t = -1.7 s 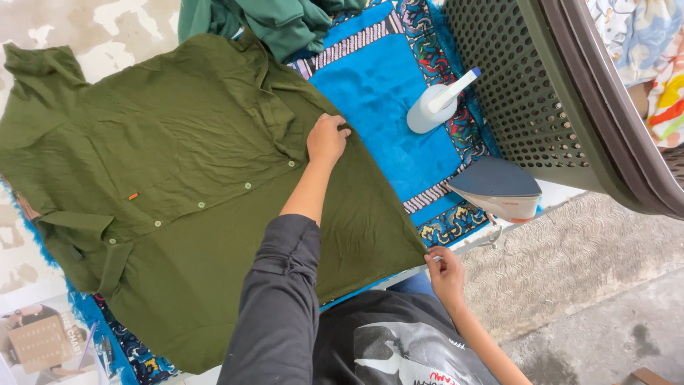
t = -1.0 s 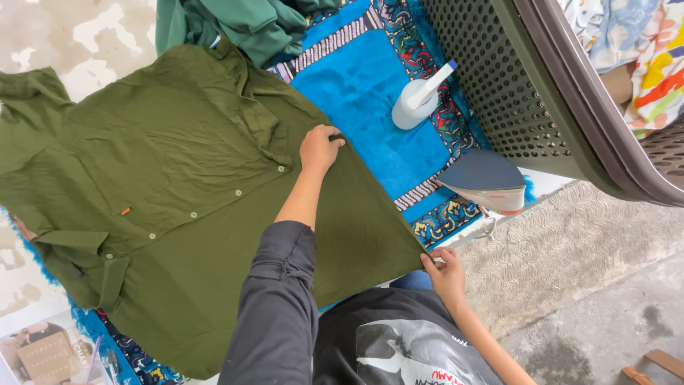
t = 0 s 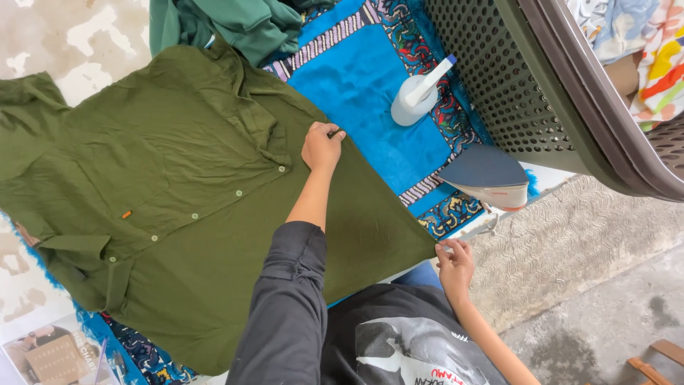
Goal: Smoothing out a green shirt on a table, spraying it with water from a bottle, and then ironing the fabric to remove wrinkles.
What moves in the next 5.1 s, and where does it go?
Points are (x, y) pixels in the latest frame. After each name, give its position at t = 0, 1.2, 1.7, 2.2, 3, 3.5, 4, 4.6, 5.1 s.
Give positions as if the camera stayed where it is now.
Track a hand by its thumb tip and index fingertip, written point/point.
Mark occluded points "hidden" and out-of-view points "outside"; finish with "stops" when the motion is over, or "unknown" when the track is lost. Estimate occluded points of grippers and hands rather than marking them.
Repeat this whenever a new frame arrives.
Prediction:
left hand: (343, 133)/(339, 130) (338, 137)/(334, 137) (323, 125)/(330, 110) (322, 107)/(323, 107) (342, 137)/(339, 138) (337, 129)/(335, 125) (341, 124)/(337, 120) (340, 121)/(332, 113) (342, 124)/(335, 111)

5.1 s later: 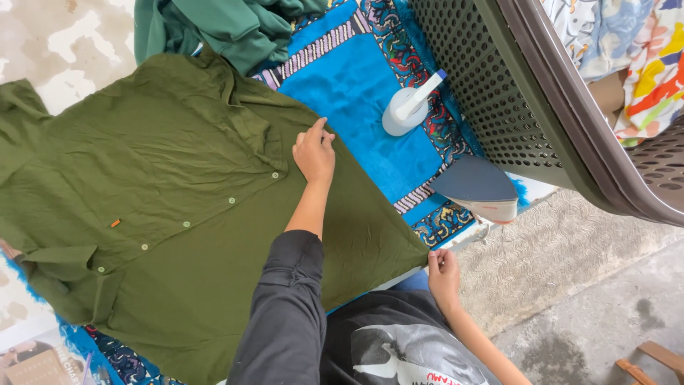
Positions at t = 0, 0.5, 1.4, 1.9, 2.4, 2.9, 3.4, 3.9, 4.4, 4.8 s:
olive green button-up shirt: (186, 225) (189, 226) (190, 229) (189, 231) (187, 229) (188, 232) (191, 227) (187, 234) (181, 242) (179, 239)
left hand: (334, 135)/(326, 123) (384, 207)/(386, 207) (387, 205)/(388, 203) (389, 205)/(388, 193) (377, 194)/(361, 167) (345, 216)/(325, 192) (217, 368)/(204, 383) outside (173, 368)/(166, 369) (159, 339)/(157, 343)
right hand: (434, 251)/(434, 256) (410, 238)/(418, 234) (411, 237)/(415, 233) (413, 237)/(420, 232) (389, 260)/(393, 228) (389, 261)/(394, 228) (386, 260)/(392, 224) (380, 267)/(390, 231) (379, 266)/(391, 228) (242, 284)/(223, 266)

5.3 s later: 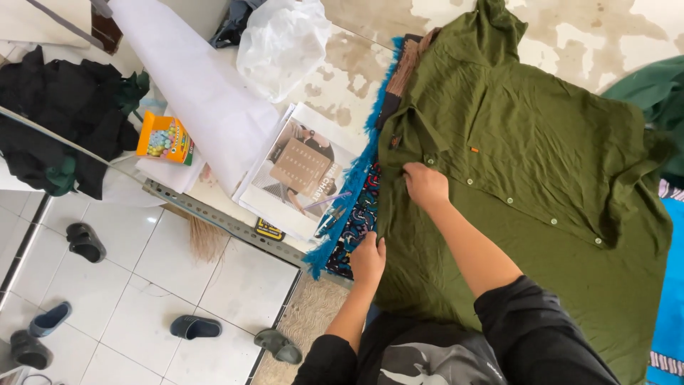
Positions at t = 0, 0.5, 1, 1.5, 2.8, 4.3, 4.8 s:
left hand: (381, 239)/(375, 240) (375, 238)/(369, 226) (441, 250)/(441, 225) (421, 239)/(404, 207) (454, 227)/(463, 205) (466, 222)/(466, 193) (420, 289)/(385, 277)
right hand: (407, 179)/(408, 174) (421, 206)/(425, 188) (559, 309)/(576, 297) (584, 324)/(606, 321) (575, 285)/(598, 269) (598, 289)/(626, 276) (602, 372)/(635, 367)

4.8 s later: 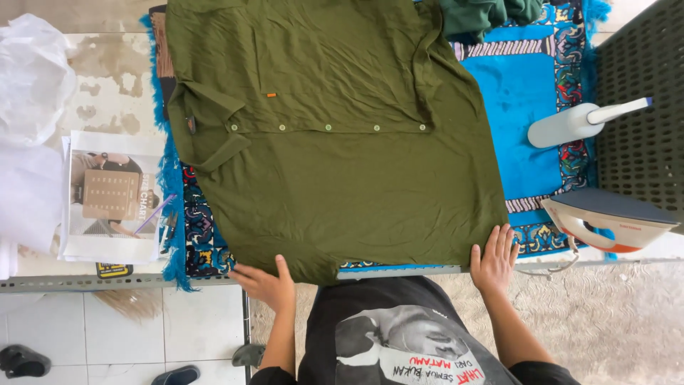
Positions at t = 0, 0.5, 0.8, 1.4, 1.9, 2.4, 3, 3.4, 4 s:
white spray bottle: (571, 124) (571, 124) (571, 124) (571, 124) (558, 127) (542, 128) (401, 273) (364, 284) (353, 275)
left hand: (283, 255)/(242, 262) (250, 276)/(250, 278) (244, 281)/(249, 281) (231, 293)/(233, 287) (266, 303)/(262, 298) (269, 309)/(262, 305) (233, 269)/(227, 265) (230, 237)/(232, 255) (223, 245)/(232, 245)
right hand: (474, 243)/(498, 224) (491, 202)/(496, 194) (476, 146)/(483, 125) (468, 143)/(486, 115) (564, 111)/(598, 118) (566, 107)/(573, 119) (383, 271)/(376, 268) (350, 288)/(343, 287) (338, 272)/(335, 271)

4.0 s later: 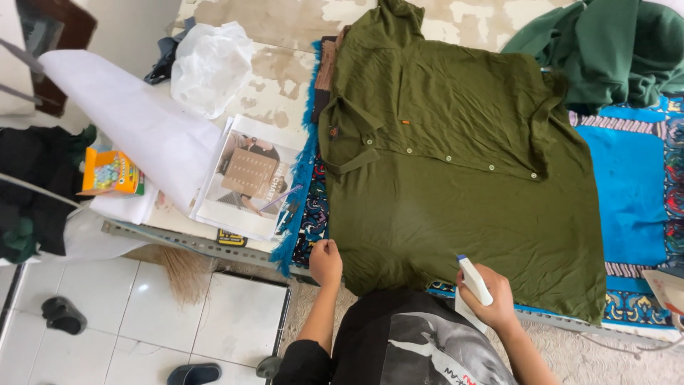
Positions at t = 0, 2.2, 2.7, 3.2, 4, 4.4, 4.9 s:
white spray bottle: (472, 294) (575, 336) (559, 341) (604, 339) (622, 365) outside (677, 202)
right hand: (462, 286)/(459, 285) (555, 322)/(556, 316) (544, 327)/(541, 317) (603, 327)/(604, 316) (612, 341)/(612, 334) (680, 190)/outside (603, 264)/(608, 264)

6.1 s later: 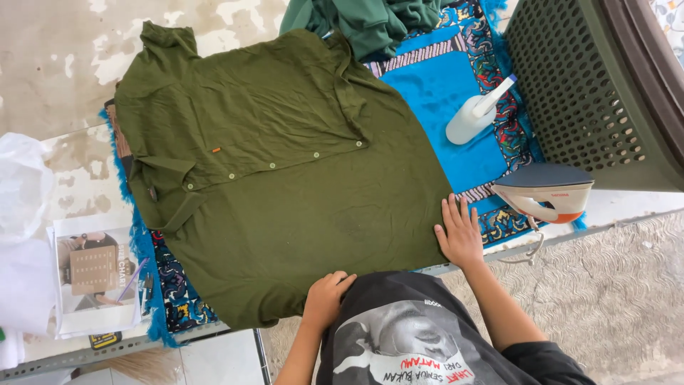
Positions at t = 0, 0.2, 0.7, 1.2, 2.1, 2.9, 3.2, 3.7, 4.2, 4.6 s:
white and orange iron: (545, 192) (545, 192) (545, 192) (545, 192) (545, 192) (545, 192) (545, 192) (545, 192) (500, 197) (377, 209)
left hand: (344, 292)/(353, 277) (364, 267)/(363, 262) (409, 143)/(416, 134) (403, 134)/(405, 130) (400, 120)/(409, 115) (424, 175)/(425, 147) (427, 172)/(426, 146) (340, 279)/(335, 255) (311, 304)/(307, 279) (293, 313)/(294, 289)
right hand: (436, 225)/(444, 199) (444, 219)/(452, 197) (451, 235)/(468, 227) (452, 235)/(459, 228) (467, 236)/(474, 234) (430, 238)/(436, 210) (430, 240)/(438, 208) (531, 221)/(576, 220) (509, 210)/(522, 207) (383, 214)/(385, 192)

